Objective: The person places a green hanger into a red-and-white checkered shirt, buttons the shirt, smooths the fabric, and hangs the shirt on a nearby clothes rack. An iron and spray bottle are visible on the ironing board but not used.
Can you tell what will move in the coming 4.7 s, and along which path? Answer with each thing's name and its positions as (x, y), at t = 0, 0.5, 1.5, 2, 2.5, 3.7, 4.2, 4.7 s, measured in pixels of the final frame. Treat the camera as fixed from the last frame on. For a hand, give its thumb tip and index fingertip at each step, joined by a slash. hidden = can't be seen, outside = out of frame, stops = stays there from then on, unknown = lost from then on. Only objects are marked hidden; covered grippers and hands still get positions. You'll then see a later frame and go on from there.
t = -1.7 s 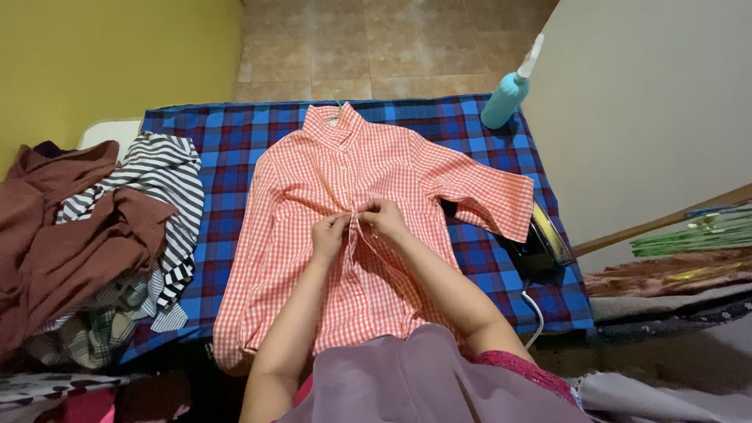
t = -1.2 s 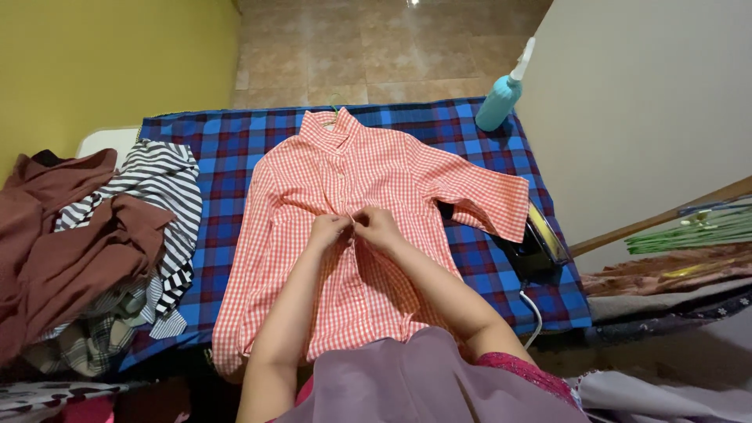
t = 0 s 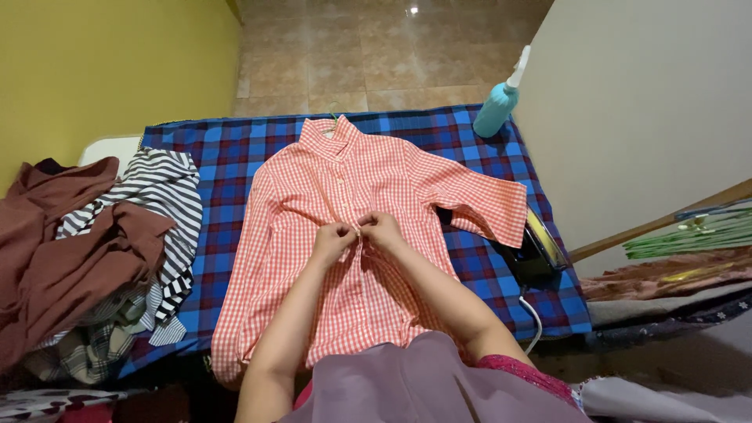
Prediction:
red-and-white checkered shirt: (350, 222) (349, 227) (348, 235) (358, 236) (357, 201) (354, 215) (353, 206) (354, 209)
left hand: (355, 233)/(354, 232) (333, 236)/(331, 229) (273, 231)/(288, 235) (257, 226)/(256, 216) (300, 198)/(266, 170) (364, 262)/(361, 250) (357, 214)/(350, 212) (352, 210)/(350, 214)
right hand: (359, 232)/(358, 222) (366, 231)/(371, 218) (415, 226)/(414, 224) (456, 193)/(460, 175) (426, 193)/(435, 162) (389, 250)/(383, 238) (365, 208)/(362, 203) (365, 211)/(364, 207)

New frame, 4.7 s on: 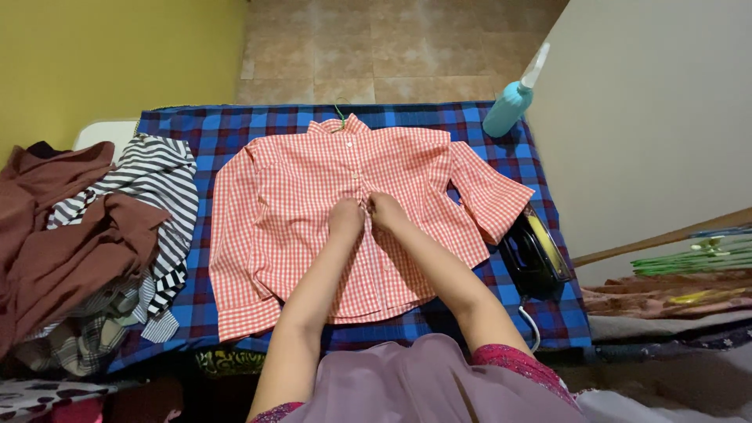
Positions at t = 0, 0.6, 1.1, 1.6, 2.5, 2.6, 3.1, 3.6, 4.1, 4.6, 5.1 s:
left hand: (356, 206)/(354, 210) (349, 199)/(349, 199) (353, 200)/(352, 198) (356, 199)/(351, 195) (356, 202)/(355, 201) (355, 201)/(354, 200) (354, 197)/(352, 198) (354, 199)/(353, 193) (354, 201)/(353, 201) stops
right hand: (370, 208)/(369, 205) (353, 204)/(356, 199) (355, 205)/(357, 199) (353, 205)/(353, 196) (355, 206)/(353, 198) (355, 203)/(354, 195) (356, 200)/(356, 192) (352, 192)/(357, 193) (354, 201)/(353, 195) (360, 207)/(354, 198) (360, 206)/(354, 201)

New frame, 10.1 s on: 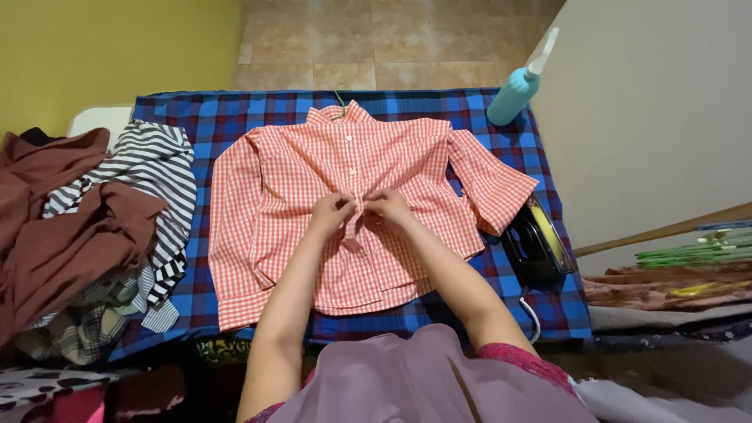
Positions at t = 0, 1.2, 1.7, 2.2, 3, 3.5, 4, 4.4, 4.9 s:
left hand: (353, 203)/(352, 200) (362, 299)/(358, 286) (361, 289)/(359, 285) (365, 300)/(365, 302) (332, 240)/(312, 221) (374, 252)/(360, 230) (363, 242)/(358, 246) (359, 239)/(356, 236) (357, 234)/(357, 234)
right hand: (363, 207)/(368, 200) (394, 286)/(388, 270) (389, 295)/(385, 280) (395, 300)/(387, 295) (422, 220)/(436, 203) (372, 240)/(368, 232) (365, 244)/(367, 239) (362, 240)/(366, 240) (364, 236)/(365, 239)

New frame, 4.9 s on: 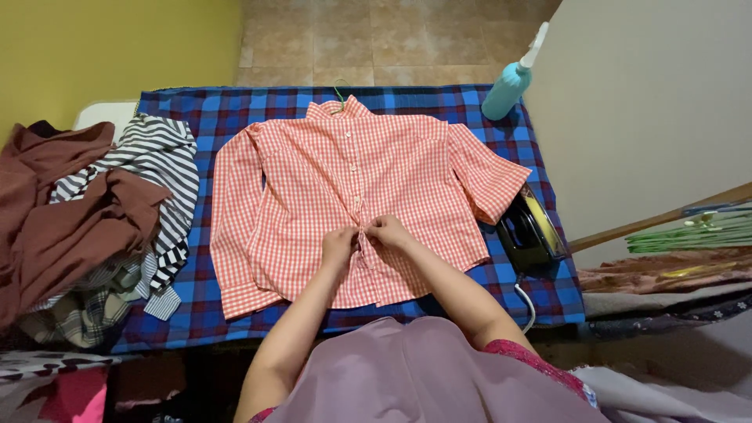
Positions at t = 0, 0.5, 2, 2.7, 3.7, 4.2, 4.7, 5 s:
left hand: (359, 228)/(359, 228) (365, 226)/(362, 227) (366, 207)/(359, 199) (360, 201)/(358, 191) (355, 232)/(342, 230) (347, 226)/(343, 218) (350, 247)/(346, 236) (346, 258)/(347, 243)
right hand: (365, 230)/(367, 233) (364, 227)/(367, 231) (363, 207)/(363, 203) (366, 200)/(367, 203) (371, 242)/(372, 231) (366, 251)/(368, 244) (376, 261)/(377, 254) (370, 257)/(371, 252)

